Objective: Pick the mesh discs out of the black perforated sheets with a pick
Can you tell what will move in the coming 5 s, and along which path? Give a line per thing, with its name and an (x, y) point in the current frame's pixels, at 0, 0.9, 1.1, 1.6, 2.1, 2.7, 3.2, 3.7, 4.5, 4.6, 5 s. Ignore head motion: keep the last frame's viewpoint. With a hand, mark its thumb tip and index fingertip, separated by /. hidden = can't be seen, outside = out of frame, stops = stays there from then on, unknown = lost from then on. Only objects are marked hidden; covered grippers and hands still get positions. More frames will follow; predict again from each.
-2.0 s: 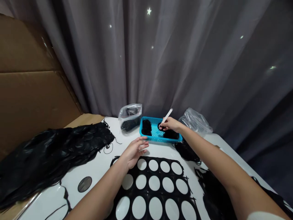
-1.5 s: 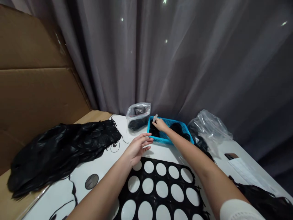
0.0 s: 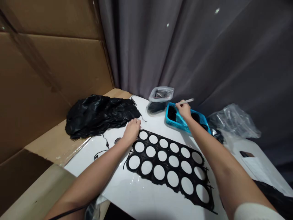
white pick tool: (185, 102) (154, 134) (154, 134) (166, 127) (179, 121) (166, 138) (164, 136) (177, 141) (173, 148) (170, 155) (200, 137)
black perforated sheet: (168, 161) (170, 170) (170, 171) (169, 165) (168, 163) (168, 166) (167, 164) (167, 163) (167, 163) stops
left hand: (139, 128)/(141, 128) (144, 153)/(146, 144) (144, 153)/(146, 144) (143, 151)/(145, 143) (149, 150)/(148, 138) (151, 156)/(152, 146) (150, 155)/(152, 146) (161, 159)/(162, 147) (160, 160)/(163, 149) (160, 160)/(163, 149) (162, 158)/(164, 149)
right hand: (174, 104)/(176, 107) (145, 137)/(146, 140) (145, 139)/(146, 142) (161, 125)/(161, 128) (168, 121)/(166, 123) (155, 141)/(155, 143) (163, 135)/(161, 137) (166, 143)/(167, 146) (165, 147)/(165, 150) (165, 148)/(162, 149) (189, 135)/(188, 139)

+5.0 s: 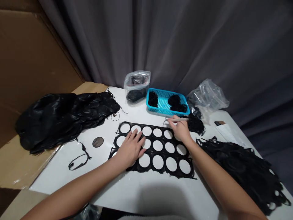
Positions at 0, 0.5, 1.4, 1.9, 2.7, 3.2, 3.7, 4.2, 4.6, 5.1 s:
white pick tool: (179, 120) (170, 131) (178, 122) (186, 127) (175, 141) (214, 124) (197, 129) (212, 127) (264, 144) (271, 152)
left hand: (146, 148)/(147, 138) (153, 150)/(156, 139) (153, 149)/(156, 139) (162, 147)/(166, 138) (164, 148)/(167, 138) (162, 146)/(166, 138) (174, 147)/(178, 137) (174, 150)/(179, 138) (178, 153)/(181, 138) (175, 182)/(180, 162)
right hand: (169, 120)/(168, 123) (160, 134)/(159, 136) (174, 122)/(172, 125) (173, 129)/(174, 131) (170, 137)/(169, 139) (198, 121)/(203, 125) (185, 130)/(185, 132) (196, 127)/(197, 131) (231, 137)/(232, 140) unknown

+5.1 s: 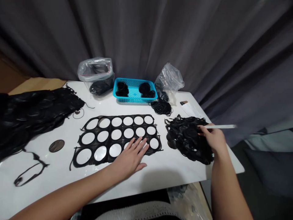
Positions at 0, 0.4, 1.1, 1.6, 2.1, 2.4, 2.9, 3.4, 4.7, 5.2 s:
white pick tool: (208, 119) (213, 122) (208, 104) (182, 96) (172, 126) (164, 129) (171, 146) (170, 146) (163, 128) (164, 126)
left hand: (146, 164)/(149, 146) (146, 162)/(149, 145) (144, 162)/(149, 146) (145, 165)/(151, 150) (150, 162)/(154, 147) (147, 157)/(150, 143) (148, 166)/(153, 150) (147, 166)/(153, 151) (152, 159)/(154, 145) (152, 159)/(154, 145)

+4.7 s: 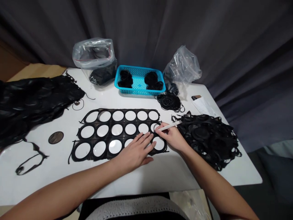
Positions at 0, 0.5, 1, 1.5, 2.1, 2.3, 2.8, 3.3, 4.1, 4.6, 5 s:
white pick tool: (169, 126) (170, 124) (158, 124) (155, 129) (173, 113) (183, 106) (193, 97) (160, 149) (167, 125) (143, 148) (142, 156)
left hand: (154, 159)/(156, 143) (153, 159)/(156, 143) (141, 154)/(141, 137) (141, 154)/(141, 138) (139, 154)/(141, 139) (139, 155)/(141, 139) (135, 159)/(136, 142) (136, 170)/(142, 154) (132, 175)/(139, 158) (125, 174)/(129, 158) (124, 173)/(129, 159)
right hand: (157, 130)/(158, 132) (168, 123)/(165, 124) (148, 128)/(149, 130) (144, 133)/(145, 136) (165, 114)/(163, 116) (171, 106)/(172, 109) (177, 100)/(180, 103) (146, 151)/(148, 155) (155, 126)/(154, 129) (131, 155)/(131, 158) (131, 158)/(131, 163)

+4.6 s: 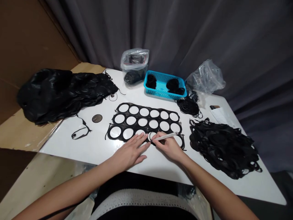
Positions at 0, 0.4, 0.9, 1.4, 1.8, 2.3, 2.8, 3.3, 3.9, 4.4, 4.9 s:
white pick tool: (166, 136) (164, 143) (190, 116) (165, 123) (165, 125) (165, 124) (189, 111) (152, 120) (146, 134) (184, 106) (153, 136)
left hand: (146, 156)/(151, 144) (145, 155)/(150, 144) (144, 156)/(150, 145) (146, 141)/(150, 130) (146, 142)/(151, 131) (145, 142)/(150, 131) (145, 143)/(150, 131) (136, 140)/(139, 129) (136, 140)/(139, 130) (135, 140)/(139, 129) (135, 155)/(138, 145)
right hand: (154, 140)/(154, 143) (154, 143)/(154, 146) (177, 114)/(176, 117) (154, 126)/(154, 128) (154, 127)/(154, 130) (154, 126)/(154, 129) (177, 109)/(176, 112) (142, 125)/(143, 127) (143, 127)/(141, 129) (170, 106)/(173, 111) (141, 139)/(139, 141)

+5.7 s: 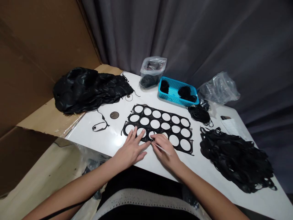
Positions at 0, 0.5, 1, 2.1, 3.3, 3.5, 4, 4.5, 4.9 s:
white pick tool: (161, 148) (183, 117) (153, 133) (175, 114) (172, 111) (169, 115) (183, 103) (170, 104) (214, 105)
small bunch of thin black rings: hidden hidden hidden (155, 116) (157, 113) (156, 114) (164, 107) (165, 106) (187, 107)
left hand: (144, 151)/(151, 141) (143, 153)/(148, 141) (138, 151)/(140, 141) (135, 153)/(138, 142) (130, 107)/(132, 106) (135, 114)/(137, 113) (140, 122)/(142, 112) stops
right hand: (153, 145)/(150, 146) (170, 117)/(171, 120) (142, 137)/(143, 140) (162, 113)/(165, 117) (161, 114)/(161, 117) (158, 119)/(158, 122) (170, 104)/(171, 108) (171, 108)/(167, 108) (200, 106)/(202, 108)

